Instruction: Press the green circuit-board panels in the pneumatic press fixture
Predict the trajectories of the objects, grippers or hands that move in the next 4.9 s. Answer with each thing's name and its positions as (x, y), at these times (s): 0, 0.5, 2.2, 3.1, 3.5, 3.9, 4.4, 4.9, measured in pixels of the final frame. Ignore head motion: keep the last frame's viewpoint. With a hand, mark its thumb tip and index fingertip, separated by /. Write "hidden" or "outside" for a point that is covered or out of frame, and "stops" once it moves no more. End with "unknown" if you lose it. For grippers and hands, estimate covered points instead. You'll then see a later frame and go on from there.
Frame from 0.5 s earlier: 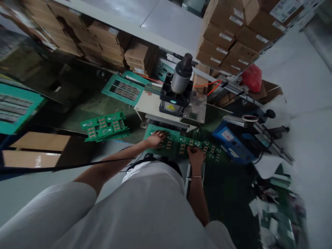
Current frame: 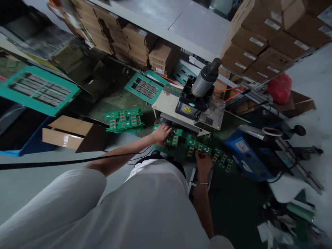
green circuit-board panel: (169, 138) (125, 121) (125, 118) stops
green circuit-board panel: (199, 150) (173, 141) (174, 140) hidden hidden hidden (178, 130) (174, 142)
green circuit-board panel: (224, 163) (224, 163) (224, 163) (227, 157) (222, 154) (211, 152) (207, 153) (204, 152)
green sliding fixture tray: (169, 137) (169, 137) (169, 137) (169, 137) (169, 137) (178, 127) (176, 130) (173, 141)
left hand: (162, 144)/(170, 129) (129, 127)/(128, 111) (158, 144)/(159, 131) (162, 140)/(164, 134) (167, 134)/(169, 130) (171, 133)/(173, 128) (173, 136)/(175, 130) (171, 149)/(177, 139)
right hand: (197, 152)/(199, 156) (174, 143)/(178, 145) (202, 136)/(203, 135) (223, 159)/(223, 163) (218, 155)/(220, 159) (209, 153)/(211, 157) (205, 152)/(206, 156) (202, 153)/(204, 156)

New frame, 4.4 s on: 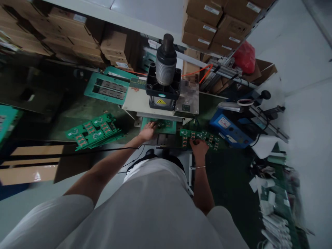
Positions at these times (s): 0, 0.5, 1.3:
green circuit-board panel: (161, 125) (160, 138) (91, 131)
green circuit-board panel: (193, 139) (190, 139) (157, 138)
green sliding fixture tray: (159, 126) (159, 138) (159, 138)
left hand: (157, 133)/(158, 126) (158, 146)/(162, 134) (112, 137)/(109, 122)
right hand: (191, 139)/(194, 142) (189, 140)/(191, 143) (156, 138)/(161, 138)

